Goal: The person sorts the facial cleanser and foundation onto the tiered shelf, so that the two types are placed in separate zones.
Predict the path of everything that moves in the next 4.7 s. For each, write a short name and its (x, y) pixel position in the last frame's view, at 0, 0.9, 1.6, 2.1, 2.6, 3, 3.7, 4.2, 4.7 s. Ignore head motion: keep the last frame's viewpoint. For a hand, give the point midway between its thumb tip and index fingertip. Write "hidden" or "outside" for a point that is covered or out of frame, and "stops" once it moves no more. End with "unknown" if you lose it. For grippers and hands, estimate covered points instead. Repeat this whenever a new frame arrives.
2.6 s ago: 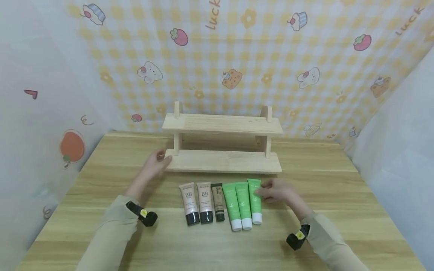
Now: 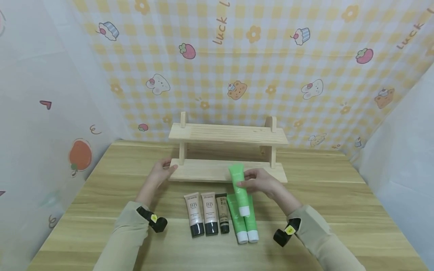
green facial cleanser tube with white cap: (240, 190) (229, 175) (217, 157) (208, 138) (199, 123) (194, 116) stops
right hand: (236, 182) (226, 169) (213, 152) (204, 134) (196, 119) (191, 112) (189, 110) (190, 109) (204, 113)

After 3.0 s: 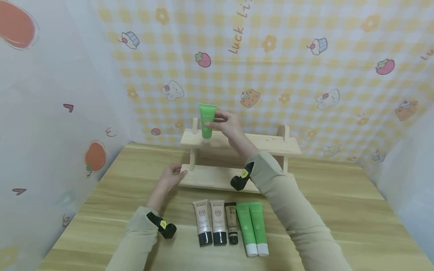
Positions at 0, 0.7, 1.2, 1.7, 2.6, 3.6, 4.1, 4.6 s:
right hand: (204, 118) (202, 116) (204, 115) (217, 120) (233, 136) (248, 158) (253, 174) (256, 191)

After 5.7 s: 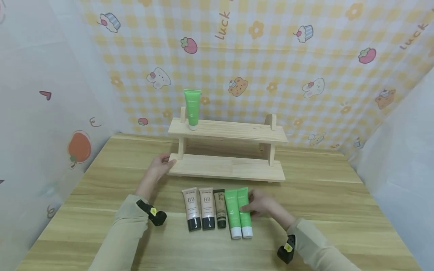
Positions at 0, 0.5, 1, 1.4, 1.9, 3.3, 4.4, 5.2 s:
green facial cleanser tube with white cap: (245, 212) (245, 212) (244, 214) (247, 213) (245, 206) (234, 177) (234, 154) (238, 132)
right hand: (241, 207) (241, 208) (240, 209) (244, 207) (242, 200) (231, 171) (230, 151) (234, 129)

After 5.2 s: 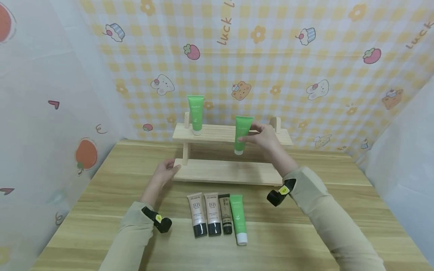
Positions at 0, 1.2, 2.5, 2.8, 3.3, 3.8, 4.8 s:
green facial cleanser tube with white cap: (241, 135) (235, 118) stops
right hand: (238, 133) (232, 114) (243, 133) (243, 148) (243, 171) (242, 204) (232, 218)

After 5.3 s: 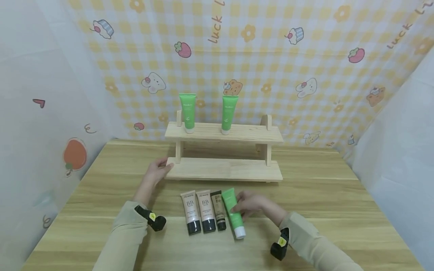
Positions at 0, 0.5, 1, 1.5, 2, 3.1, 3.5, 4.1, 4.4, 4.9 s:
green facial cleanser tube with white cap: (234, 213) (239, 210) (240, 203) (242, 193) (245, 181) (250, 157) (255, 141) (260, 125) (260, 120) (258, 117)
right hand: (230, 211) (234, 207) (236, 200) (239, 190) (243, 177) (248, 154) (251, 140) (257, 124) (257, 117) (255, 114)

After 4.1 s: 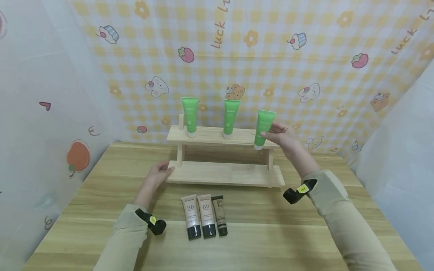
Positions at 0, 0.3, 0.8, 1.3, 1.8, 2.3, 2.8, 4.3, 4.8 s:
right hand: (259, 128) (259, 121) (257, 118) (259, 118) (260, 118) (260, 119) (265, 125) (238, 167) (223, 191)

